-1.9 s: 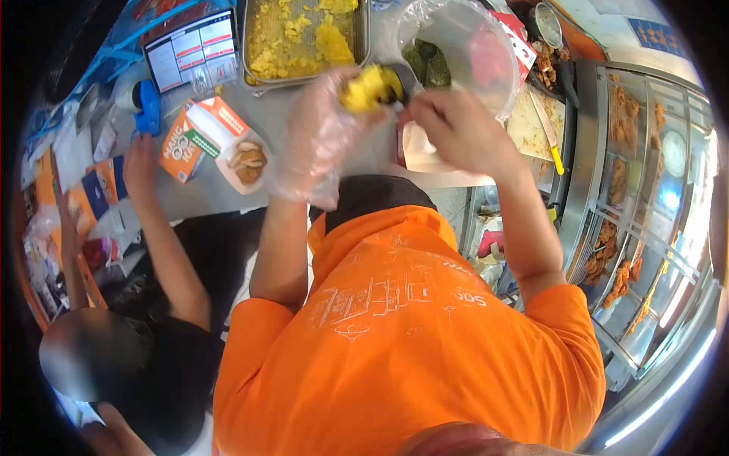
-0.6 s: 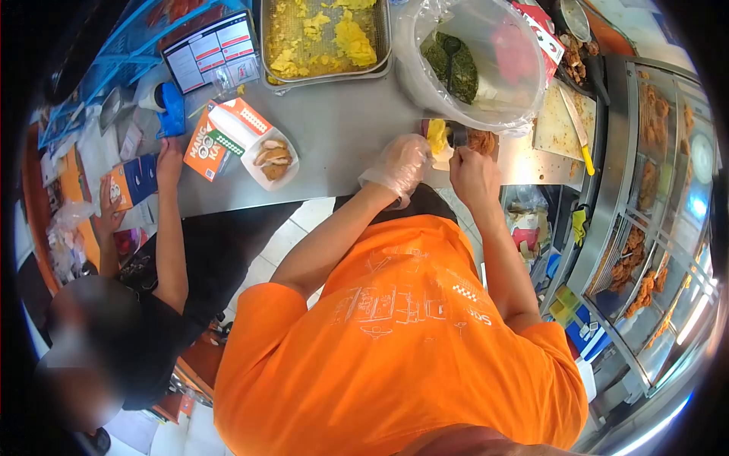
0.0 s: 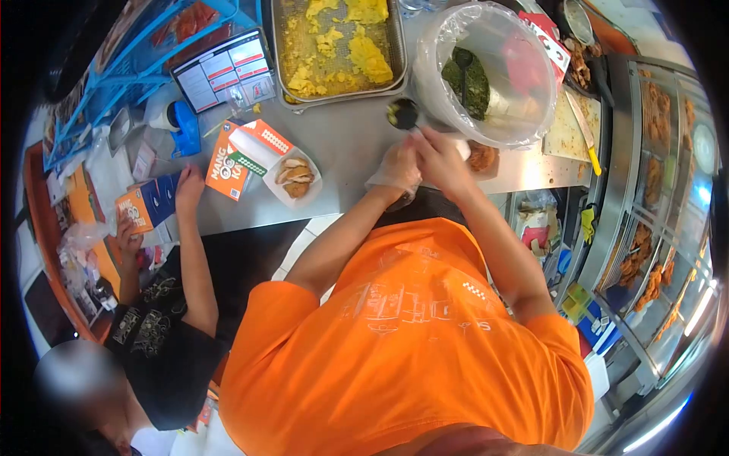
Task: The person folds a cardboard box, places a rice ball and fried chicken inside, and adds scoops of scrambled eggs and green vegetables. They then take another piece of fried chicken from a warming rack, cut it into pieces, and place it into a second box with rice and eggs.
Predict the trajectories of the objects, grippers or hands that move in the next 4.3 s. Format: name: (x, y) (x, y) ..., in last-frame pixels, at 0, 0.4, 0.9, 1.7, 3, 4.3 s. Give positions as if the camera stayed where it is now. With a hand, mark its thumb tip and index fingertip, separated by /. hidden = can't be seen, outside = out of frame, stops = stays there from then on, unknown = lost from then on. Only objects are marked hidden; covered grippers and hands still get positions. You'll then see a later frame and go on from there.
black serving spoon: (403, 114) (336, 42) (336, 42) (336, 42) hidden hidden
scoop of scrambled eggs: (405, 149) (368, 149) (332, 132) (339, 141) stops
red and white meal box with food: (467, 157) (409, 160) (375, 153) (424, 188) hidden hidden
small white order label: hidden (491, 168) (457, 181) (421, 123) hidden hidden
left hand: (424, 154)/(421, 145) (362, 157)/(355, 149) (319, 129)/(311, 130) (324, 114)/(318, 92) unknown
right hand: (415, 132)/(406, 142) (392, 215)/(382, 191) (455, 182)/(458, 173) (386, 136)/(395, 121) unknown

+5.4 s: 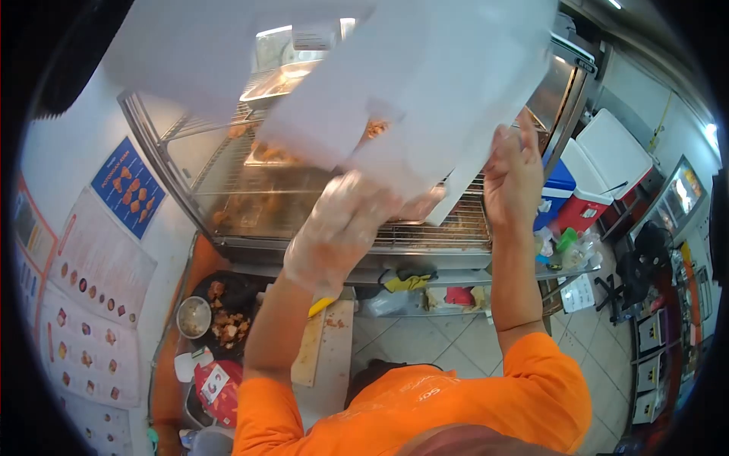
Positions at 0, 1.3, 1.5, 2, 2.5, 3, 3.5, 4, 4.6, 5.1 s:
blue and white cardboard box: (421, 97) (255, 331) (260, 352) (229, 382) (280, 376) (324, 394) (261, 387) (231, 424) (234, 445) (249, 432)
blue and white cardboard box: (450, 125) (251, 381) stops
left hand: (383, 200)/(386, 184) (323, 405)/(324, 400) (235, 378)/(254, 362) (247, 364)/(243, 355) (306, 377)/(305, 374) (346, 396)/(313, 383) (283, 431)/(273, 414) (254, 419)/(238, 426) (249, 429)/(238, 429) (278, 423)/(264, 417)
right hand: (509, 124)/(511, 100) (310, 321)/(296, 305) (313, 354)/(294, 358) (309, 351)/(287, 345) (324, 368)/(309, 351) (332, 380)/(313, 381) (279, 333)/(252, 326) (282, 383)/(260, 377) (278, 420)/(248, 418) (292, 421)/(267, 413)

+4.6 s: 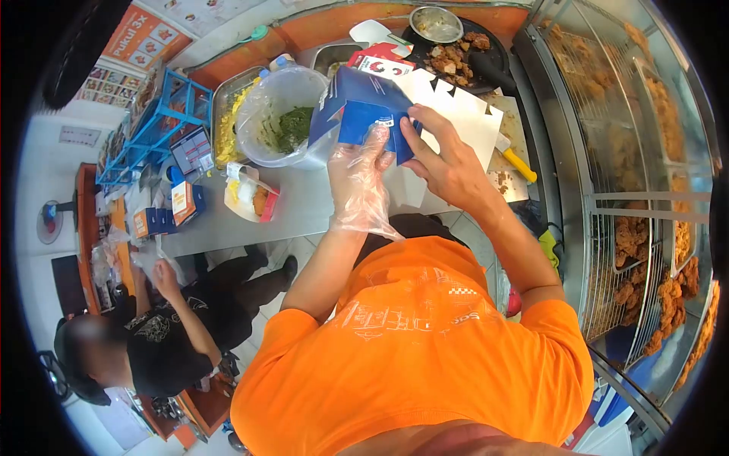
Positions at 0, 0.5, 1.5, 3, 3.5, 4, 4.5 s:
blue and white cardboard box: (364, 116) (397, 132) (337, 194) (323, 190) stops
blue and white cardboard box: (461, 114) (461, 114) (436, 128) (458, 163) (412, 127) (434, 159) (448, 203)
left hand: (383, 127)/(371, 113) (414, 164)/(409, 142) (328, 232)/(336, 228) (463, 161)/(458, 147) (441, 142)/(434, 127) (450, 156)/(443, 144) (438, 229)/(445, 220)
right hand: (411, 161)/(404, 123) (411, 177)/(417, 144) (475, 140)/(501, 136) (485, 209)/(489, 179) (507, 184)/(506, 149) (471, 193)/(478, 152) (473, 190)/(475, 180)

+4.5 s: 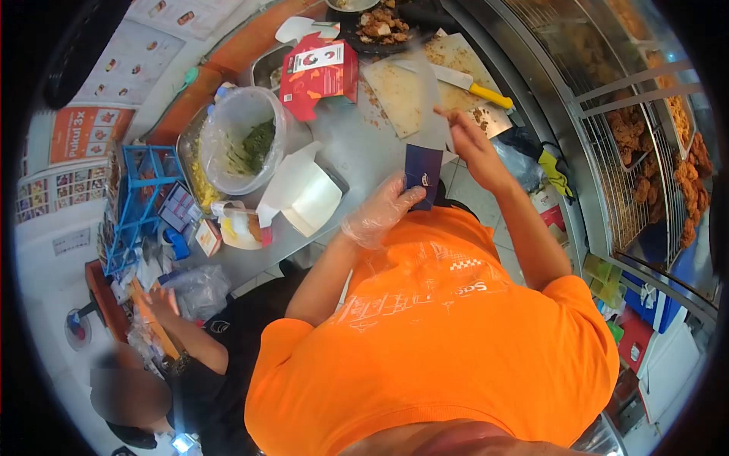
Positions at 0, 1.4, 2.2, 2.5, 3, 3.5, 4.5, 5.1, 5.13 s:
white printed order slip: hidden hidden hidden hidden hidden hidden hidden (290, 46) (273, 69)
blue and white cardboard box: (424, 160) (339, 85) (343, 115) (348, 116) (377, 145) (367, 149) (350, 139) (368, 135) (368, 135)
left hand: (424, 190)/(429, 177) (359, 109)/(338, 98) (341, 106)/(331, 98) (351, 107)/(349, 100) (383, 174)/(391, 148) (374, 167)/(361, 107) (346, 159)/(346, 159) (311, 189)/(271, 94) (314, 190)/(271, 104)
right hand: (442, 137)/(442, 126) (394, 106)/(397, 75) (381, 136)/(370, 109) (390, 145)/(377, 121) (401, 120)/(387, 100) (403, 137)/(388, 118) unknown

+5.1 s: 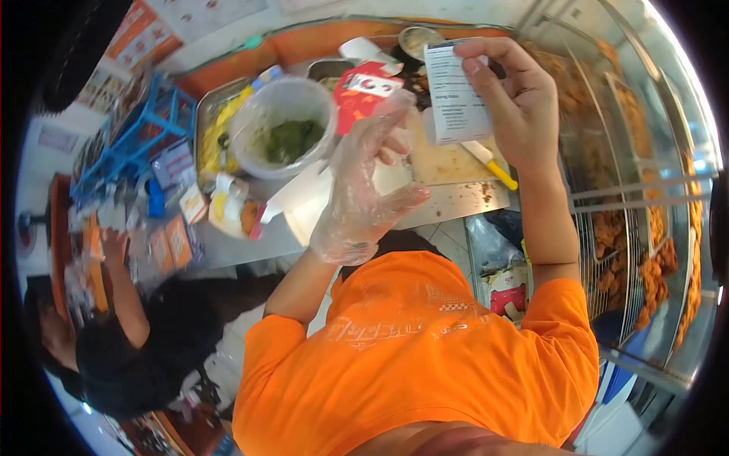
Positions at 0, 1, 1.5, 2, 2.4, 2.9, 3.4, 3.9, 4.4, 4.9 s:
white printed order slip: (458, 91) (265, 199) (280, 209) (280, 196) stops
blue and white cardboard box: (301, 205) (312, 215) (315, 215) (322, 210) (322, 201) stops
wrapped white rice ball: hidden hidden hidden hidden (653, 370) (639, 356) (599, 385) (416, 275) (323, 224) hidden
wrapped white rice ball: hidden hidden hidden hidden hidden (653, 356) (653, 326) (607, 294) (417, 194) hidden
left hand: (431, 193)/(401, 109) (299, 212)/(300, 214) (292, 221)/(291, 221) (334, 243)/(332, 229) (557, 335)/(563, 322) (622, 380)/(617, 375) (613, 363)/(606, 371) (409, 245)/(407, 244) (348, 223)/(332, 212) (332, 206)/(334, 194)
right hand: (473, 60)/(460, 50) (268, 194)/(258, 190) (286, 197)/(286, 192) (396, 229)/(391, 211) (647, 374)/(654, 369) (634, 359)/(645, 352) (648, 329)/(655, 322) (636, 369)/(647, 370) (419, 207)/(411, 176) (442, 161)/(442, 146)

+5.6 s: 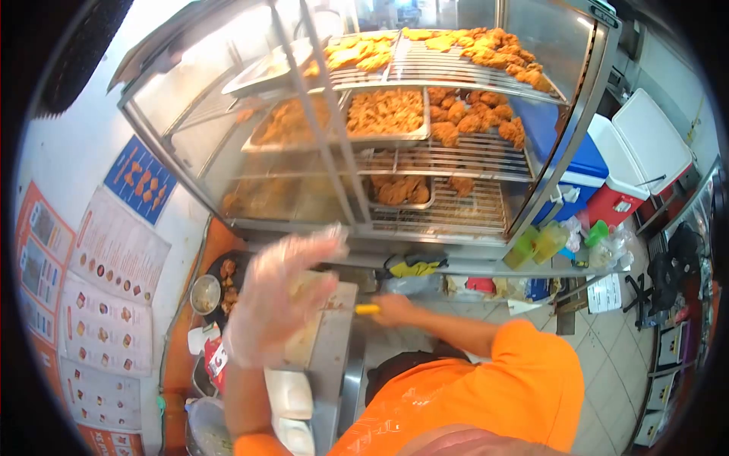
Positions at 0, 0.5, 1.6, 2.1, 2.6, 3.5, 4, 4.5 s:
yellow-handled knife: (347, 309) (442, 290) (377, 283) (298, 319) (297, 324) (295, 332) (301, 301) (339, 281)
fried chicken fillet: hidden hidden (276, 281) (299, 333) (299, 333) (298, 329) (297, 327) (286, 323)
left hand: (330, 277)/(335, 243) (405, 24)/(391, 24) (272, 283)/(263, 281) (299, 342)/(295, 345) (300, 342)/(294, 343) (301, 343)/(293, 342) (292, 324)/(284, 345) (291, 315)/(285, 321)
right hand: (373, 314)/(375, 304) (477, 304)/(475, 300) (393, 292)/(399, 292) (310, 314)/(312, 309) (303, 318)/(303, 313) (306, 331)/(308, 324) (317, 307)/(320, 304) (355, 284)/(359, 284)

